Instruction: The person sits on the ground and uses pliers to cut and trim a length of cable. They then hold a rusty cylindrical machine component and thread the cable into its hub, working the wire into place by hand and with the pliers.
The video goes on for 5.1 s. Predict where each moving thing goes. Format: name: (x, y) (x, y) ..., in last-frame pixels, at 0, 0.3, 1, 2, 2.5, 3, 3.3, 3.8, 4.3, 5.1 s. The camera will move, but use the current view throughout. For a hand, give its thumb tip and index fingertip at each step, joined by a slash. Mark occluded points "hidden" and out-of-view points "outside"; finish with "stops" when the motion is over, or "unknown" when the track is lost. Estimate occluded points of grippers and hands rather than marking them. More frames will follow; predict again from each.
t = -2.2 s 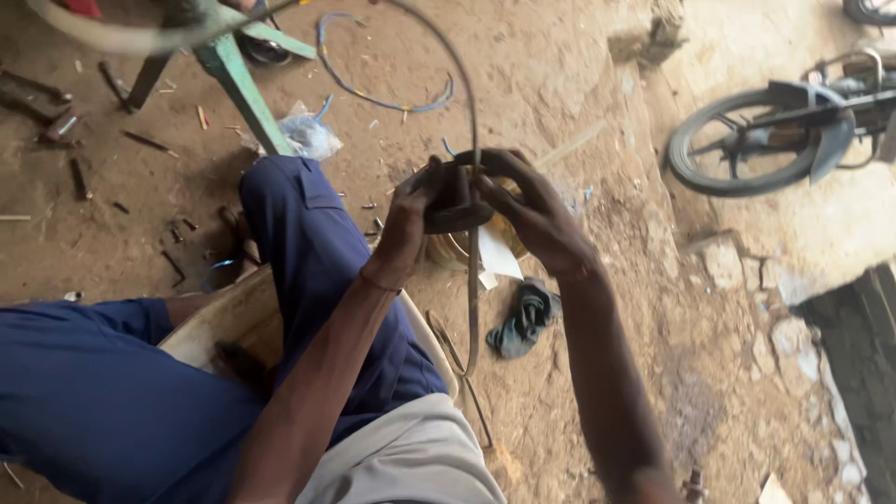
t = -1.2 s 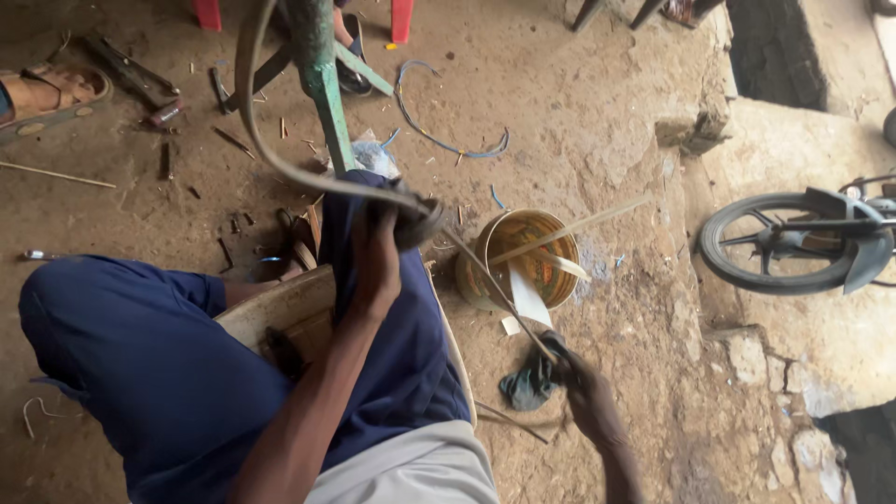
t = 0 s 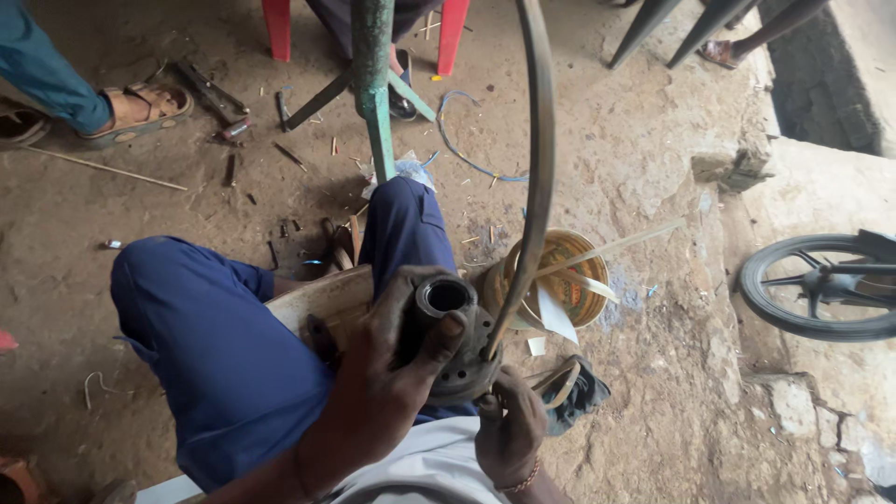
round metal flanged hub: (452, 340) (469, 345) (478, 367) (502, 129) (531, 64) (537, 11) outside outside outside (477, 98)
long grey cable: (538, 210) (510, 224) (493, 264) (536, 224) (609, 113) (522, 216) (505, 98) outside (519, 130) (502, 51)
left hand: (462, 314)/(454, 289) (483, 315)/(463, 295) (479, 341)/(477, 330) (514, 64)/(515, 101) outside/(561, 4) (564, 65)/outside (494, 14)/outside (467, 42)/outside (496, 18)/outside (469, 120)/(470, 89)
right hand: (485, 389)/(487, 379) (507, 401)/(496, 408) (518, 392)/(530, 370) (531, 325)/(557, 280) (576, 105)/(632, 43) (561, 77)/(551, 73) (523, 40)/(528, 40) (515, 57)/(526, 60) (539, 36)/(529, 44) (514, 101)/(505, 67)

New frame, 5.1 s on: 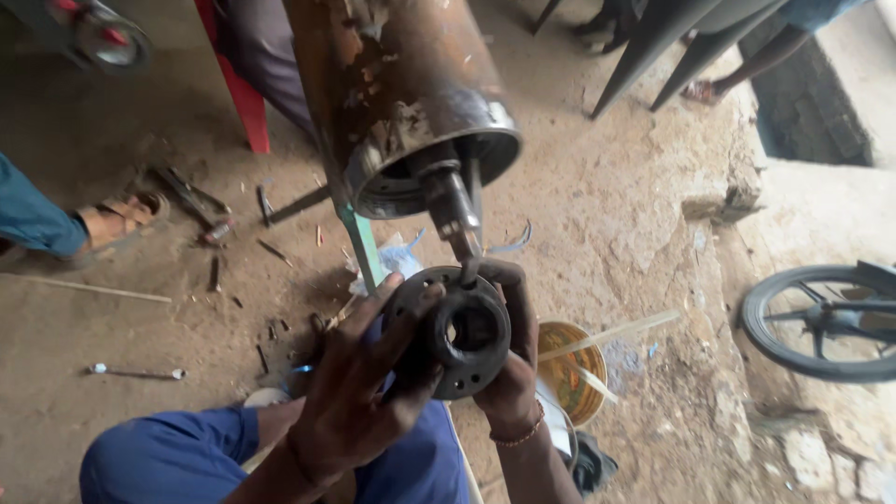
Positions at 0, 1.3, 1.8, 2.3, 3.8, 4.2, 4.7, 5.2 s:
round metal flanged hub: (447, 333) (430, 294) (455, 288) (427, 248) (474, 249) (453, 231) (474, 240) (474, 221)
long grey cable: (470, 269) (492, 364) (524, 367) outside (508, 389) (512, 423) (535, 428) (225, 466)
left hand: (439, 363)/(436, 345) (415, 344)/(376, 312) (436, 336)/(397, 313) (407, 302)/(360, 273) (471, 291)/(516, 249) (470, 289)/(530, 252) (478, 285)/(533, 238) (483, 278)/(535, 248)
right hand: (485, 340)/(476, 271) (475, 328)/(465, 333) (487, 339)/(479, 330) (526, 327)/(520, 352) (517, 254)/(468, 227) (505, 282)/(469, 317) (518, 271)/(489, 324) (555, 82)/(459, 88)

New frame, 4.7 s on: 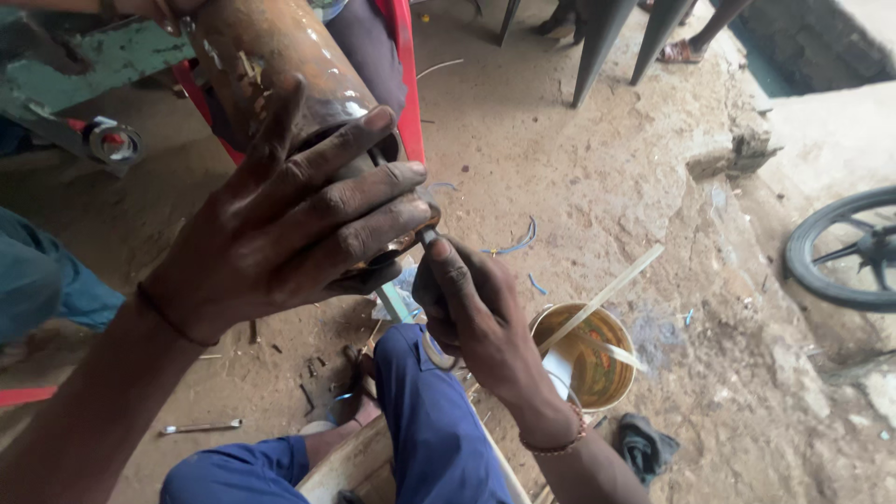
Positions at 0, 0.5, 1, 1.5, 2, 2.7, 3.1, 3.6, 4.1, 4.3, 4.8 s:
round metal flanged hub: (385, 224) (384, 210) (391, 194) (386, 202) (377, 196) (382, 204) (376, 206) (364, 197) (371, 169) (369, 189) (347, 203)
long grey cable: (437, 350) (192, 390) stops
left hand: (405, 261)/(425, 211) (410, 256)/(425, 218) (411, 232)/(425, 206) (399, 242)/(410, 218) (404, 214)/(381, 125) (408, 231)/(376, 132) (400, 225)/(364, 131) (383, 207)/(350, 125) (384, 184)/(351, 109) (377, 185)/(355, 122) (363, 173)/(331, 120)
right hand: (446, 246)/(441, 297) (442, 89)/(372, 114) (358, 19)/(317, 63) (409, 42)/(358, 64) (395, 66)/(350, 94) (456, 27)/(415, 44) (489, 37)/(454, 48) (425, 138)/(398, 110) (417, 116)/(407, 62) (411, 66)/(420, 11) (372, 114)/(382, 77)

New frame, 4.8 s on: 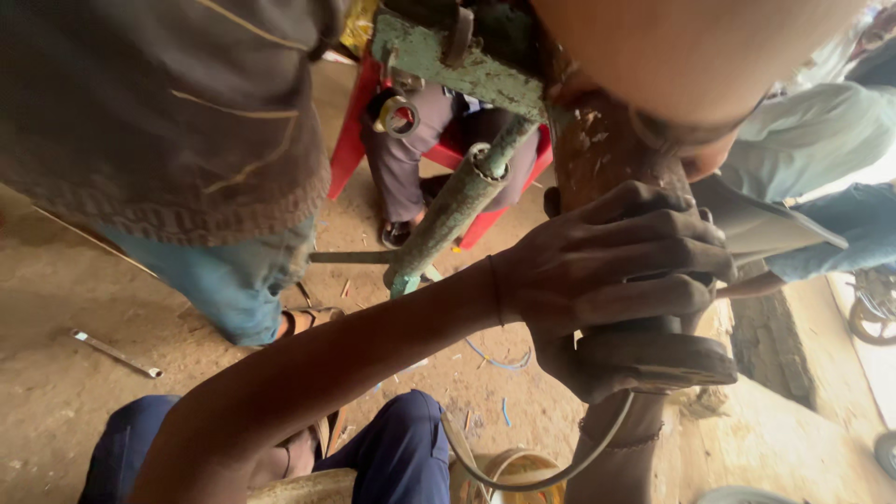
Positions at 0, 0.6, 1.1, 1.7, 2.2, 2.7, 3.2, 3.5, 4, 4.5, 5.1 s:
round metal flanged hub: (652, 353) (638, 330) (636, 341) (606, 328) (585, 348) (546, 330) (587, 331) (615, 334) (618, 322) (603, 320) (594, 326)
long grey cable: (574, 469) (574, 469) (550, 444) (603, 367) (498, 333) (491, 373) (603, 417) (603, 417) (603, 417) (603, 417) (545, 402)
left hand: (688, 343)/(710, 297) (664, 322)/(687, 281) (619, 381)/(671, 339) (577, 329)/(633, 335) (564, 366)/(612, 361) (518, 353)/(555, 350) (563, 357)/(616, 345) (614, 369)/(656, 271) (618, 359)/(635, 211) (622, 350)/(648, 242) (556, 398)/(618, 342)
right hand: (598, 246)/(624, 227) (554, 274)/(585, 265) (612, 378)/(592, 330) (595, 373)/(605, 331) (527, 401)/(479, 382) (513, 379)/(480, 369) (657, 394)/(620, 323) (702, 354)/(631, 228) (734, 347)/(653, 238) (661, 362)/(621, 297) (524, 390)/(507, 362)

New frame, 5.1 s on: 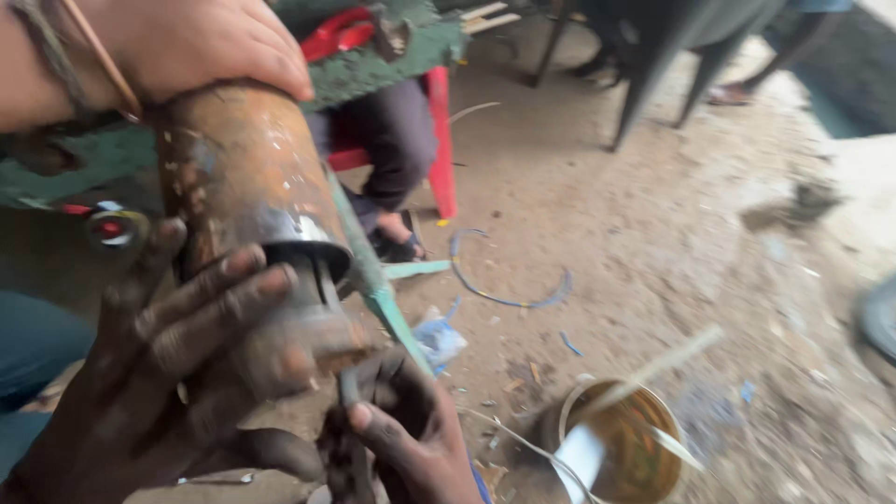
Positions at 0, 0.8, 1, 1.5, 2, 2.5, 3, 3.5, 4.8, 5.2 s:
round metal flanged hub: (291, 343) (288, 357) (310, 342) (301, 328) (330, 317) (324, 307) (368, 299) (434, 286) (245, 364) (321, 274)
long grey cable: (354, 427) (369, 384) (390, 372) (432, 432) (432, 432) (432, 432) (432, 432) (432, 432) (454, 480) (471, 503)
left hand: (290, 451)/(306, 355) (301, 394)/(188, 395) (319, 379)/(229, 380) (341, 411)/(149, 282) (324, 387)/(209, 204) (339, 353)/(187, 191) (264, 218)/(353, 167) (324, 187)/(412, 149) (348, 418)/(190, 294) (377, 291)/(370, 250)
right hand: (362, 409)/(357, 378) (359, 404)/(365, 403) (409, 381)/(382, 382) (363, 357)/(357, 190) (373, 341)/(379, 180) (362, 340)/(402, 196) (335, 344)/(341, 254) (416, 326)/(455, 233) (448, 326)/(421, 365) (379, 389)/(375, 354)

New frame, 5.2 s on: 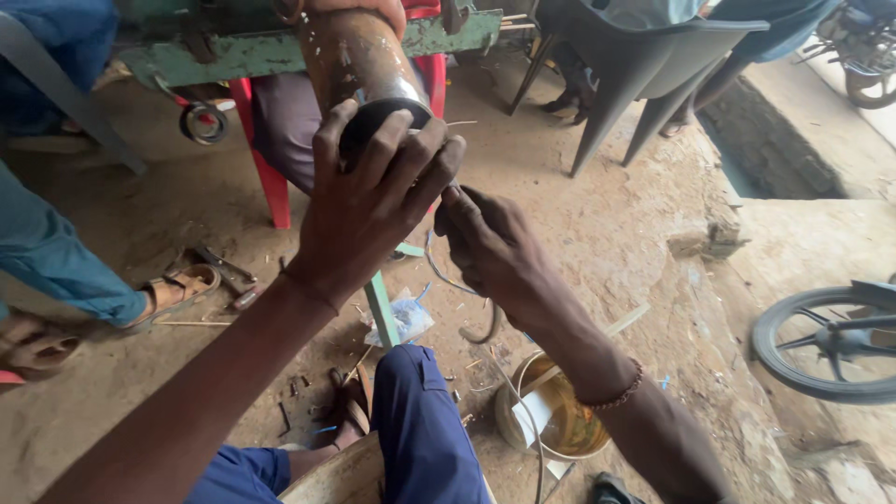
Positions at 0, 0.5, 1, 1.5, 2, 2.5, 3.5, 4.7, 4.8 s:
round metal flanged hub: (403, 157) (402, 153) (415, 170) (441, 161) (448, 163) (440, 161) (429, 158) (413, 148) (414, 147)
long grey cable: (494, 316) (456, 190) (473, 244) (473, 244) (473, 244) (473, 244) (544, 307) (490, 252) (490, 252)
left hand: (435, 180)/(446, 139) (428, 172)/(446, 141) (387, 139)/(340, 66) (371, 79)/(428, 78) (375, 88)/(423, 66) (361, 95)/(411, 72) (444, 199)/(475, 133) (441, 210)/(404, 75) (436, 189)/(364, 42)
right hand: (458, 209)/(444, 204) (455, 216)/(477, 209) (555, 226)/(577, 157) (471, 172)/(523, 94) (493, 191)/(558, 104) (549, 195)/(570, 147) (466, 186)/(484, 186) (543, 148)/(493, 139) (533, 132)/(480, 106)

